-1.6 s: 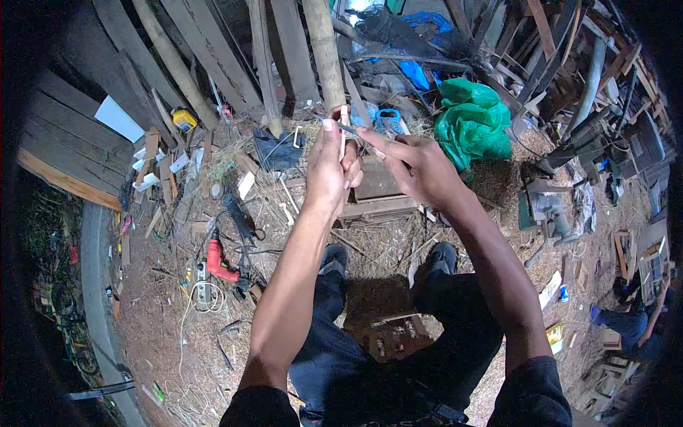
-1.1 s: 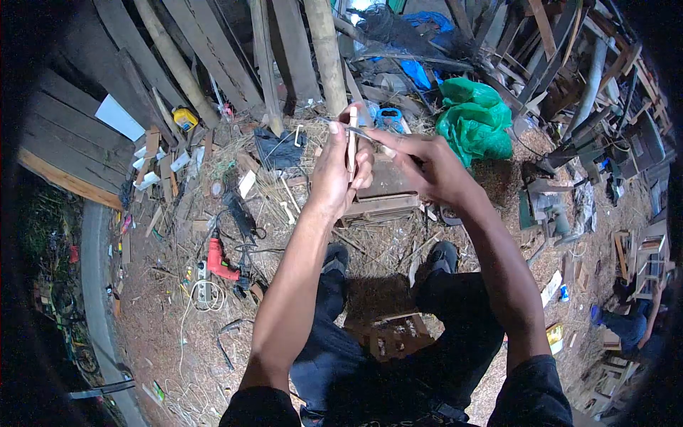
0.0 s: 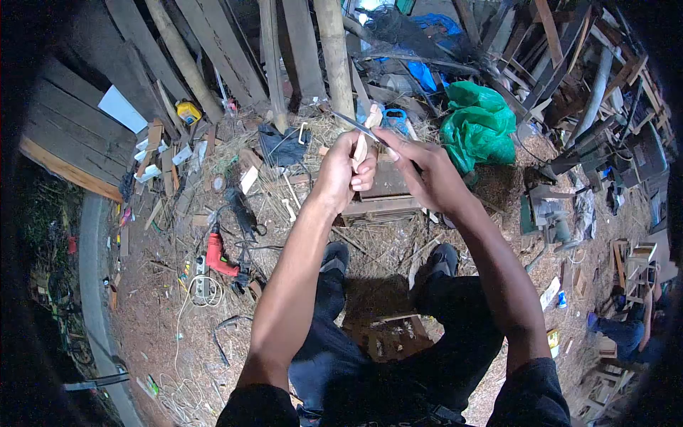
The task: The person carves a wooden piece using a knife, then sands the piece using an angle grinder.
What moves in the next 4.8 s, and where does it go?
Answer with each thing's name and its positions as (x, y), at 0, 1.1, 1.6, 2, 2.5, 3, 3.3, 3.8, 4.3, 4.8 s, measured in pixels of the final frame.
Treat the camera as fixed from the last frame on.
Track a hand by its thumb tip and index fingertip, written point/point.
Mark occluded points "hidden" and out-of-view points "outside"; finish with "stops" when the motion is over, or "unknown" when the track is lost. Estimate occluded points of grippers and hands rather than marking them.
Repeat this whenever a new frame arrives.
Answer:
small carved wooden piece: (366, 136) (366, 120) (376, 127) (386, 133) (372, 119) (366, 120) (371, 124) (383, 133) (374, 122) (394, 150)
knife: (374, 137) (376, 140) (379, 133) (384, 128) (377, 131) (372, 130) (372, 132) (375, 131) (379, 130) (388, 115)
left hand: (355, 134)/(370, 152) (353, 128)/(371, 143) (366, 130)/(383, 137) (372, 135)/(381, 124) (359, 125)/(372, 115) (357, 119)/(371, 113) (360, 126)/(372, 120) (377, 140)/(386, 137) (362, 126)/(375, 118) (382, 141)/(399, 145)
right hand: (398, 160)/(379, 127) (400, 165)/(381, 131) (407, 163)/(386, 126) (409, 157)/(391, 120) (402, 159)/(385, 125) (396, 156)/(377, 125) (395, 157)/(379, 126) (399, 156)/(385, 123) (402, 158)/(385, 125) (408, 148)/(396, 112)

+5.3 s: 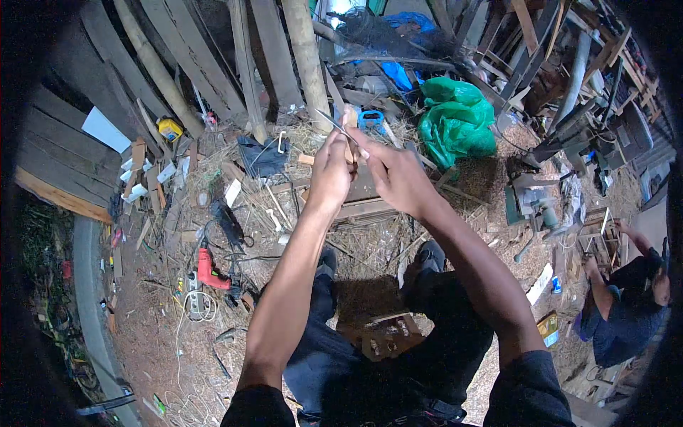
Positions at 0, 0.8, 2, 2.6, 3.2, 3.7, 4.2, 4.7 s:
small carved wooden piece: (350, 130) (346, 132) (344, 126) (342, 138) (336, 139) (342, 136) (352, 134) (350, 136)
knife: (348, 137) (345, 136) (408, 116) (397, 101) (387, 110) (390, 108) (397, 106) (397, 110)
left hand: (341, 136)/(355, 129) (335, 136)/(348, 129) (332, 128)/(355, 127) (325, 138)/(355, 134) (290, 136)/(315, 149) (301, 134)/(318, 150) (313, 139)/(335, 134) (306, 136)/(333, 132)
right hand: (375, 162)/(353, 128) (372, 157)/(351, 129) (395, 125)/(400, 130) (385, 119)/(381, 124) (369, 139)/(369, 142) (374, 142)/(375, 136) (380, 137)/(379, 131) (388, 130)/(380, 147)

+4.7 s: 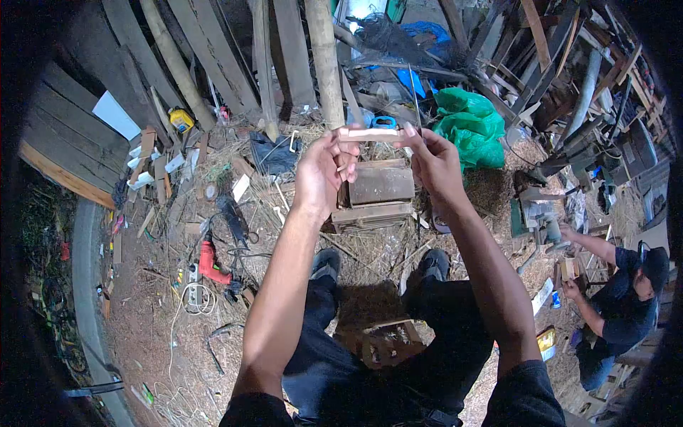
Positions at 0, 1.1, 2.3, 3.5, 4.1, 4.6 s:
small carved wooden piece: (371, 135) (355, 176) hidden hidden (245, 192) (216, 179)
knife: (417, 113) (382, 182) stops
black angle grinder: (232, 217) (232, 217) (232, 217) (228, 209) (216, 203) (178, 158)
left hand: (330, 130)/(355, 129) (352, 165)/(358, 167) (186, 239)/(199, 243) (231, 215)/(227, 220) (219, 200)/(223, 205) (186, 159)/(187, 162)
right hand: (409, 131)/(399, 148) (389, 186)/(392, 180) (260, 213)/(261, 203) (241, 204)/(242, 208) (238, 196)/(240, 198) (201, 184)/(200, 176)

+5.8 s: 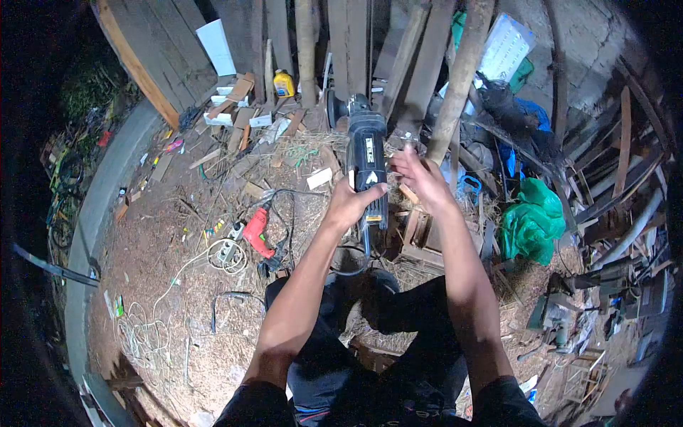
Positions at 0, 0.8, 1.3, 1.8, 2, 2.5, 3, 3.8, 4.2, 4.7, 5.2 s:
small carved wooden piece: hidden (348, 152) (338, 149) (332, 149) (336, 149) (335, 151) (334, 148) (329, 153) (331, 152) stops
black angle grinder: (366, 158) (434, 151) (410, 157) (413, 157) (409, 161) (411, 161) (413, 163) (418, 160) stops
left hand: (385, 188)/(380, 181) (342, 140)/(353, 151) (333, 140)/(337, 159) (324, 138)/(330, 159) (329, 138)/(334, 159) (330, 140)/(331, 160) (330, 141)/(328, 162) (320, 144)/(320, 168) (322, 148)/(333, 140) (325, 159)/(336, 155) (321, 159)/(336, 153)
right hand: (408, 147)/(397, 155) (417, 167)/(434, 150) (396, 174)/(413, 149) (400, 176)/(418, 152) (401, 180)/(419, 155) (400, 179)/(418, 156) (403, 179)/(421, 157) stops

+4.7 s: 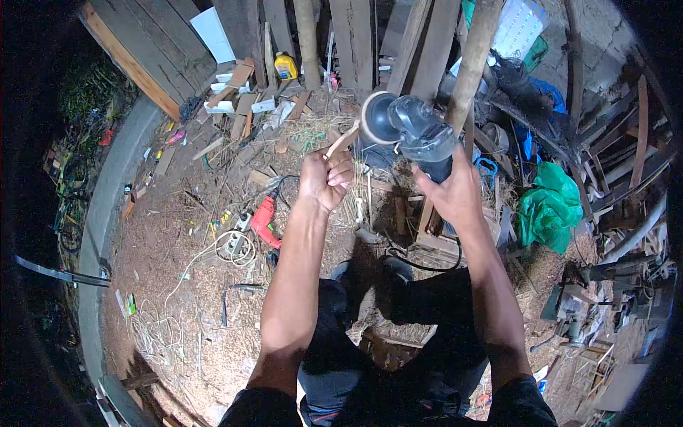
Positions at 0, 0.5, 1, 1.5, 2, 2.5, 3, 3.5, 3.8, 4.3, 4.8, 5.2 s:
small carved wooden piece: (341, 140) (340, 138) (339, 137) (341, 137) (340, 139) (321, 124) (311, 128) (329, 125) (341, 134) (349, 142) stops
black angle grinder: (429, 144) (434, 144) (439, 144) (440, 145) (436, 150) (446, 140) (442, 142) (441, 142) (430, 145) (434, 145) (429, 147) (428, 150)
left hand: (330, 148)/(343, 143) (326, 148)/(342, 141) (328, 144)/(340, 133) (325, 141)/(339, 130) (325, 140)/(341, 128) (322, 129)/(325, 122) (310, 127)/(312, 125) (324, 128)/(330, 129) (339, 132)/(338, 130) (347, 137)/(349, 134) (355, 142)/(358, 137) (350, 137)/(357, 137)

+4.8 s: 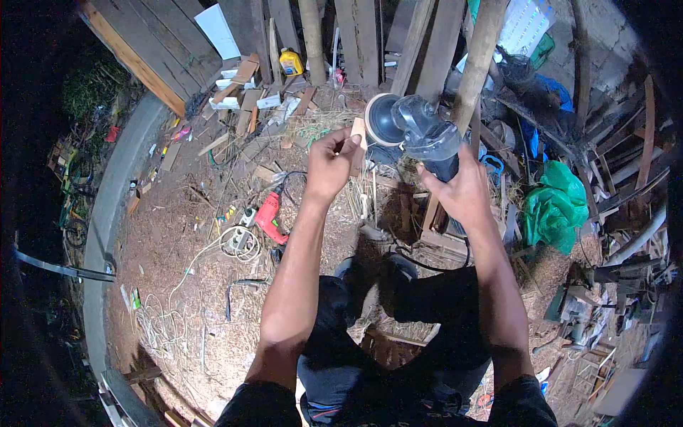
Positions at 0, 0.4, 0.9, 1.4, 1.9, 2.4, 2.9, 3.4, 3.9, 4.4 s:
small carved wooden piece: (356, 145) (353, 143) (347, 142) (339, 133) (335, 122) (343, 127) stops
left hand: (358, 138)/(361, 133) (353, 133)/(360, 133) (342, 135)/(351, 143) (336, 133)/(325, 120) (334, 130)/(322, 124) (343, 134)/(337, 125) (350, 132)/(343, 120) (350, 137)/(343, 125) (346, 136)/(341, 125) (336, 141)/(338, 130)

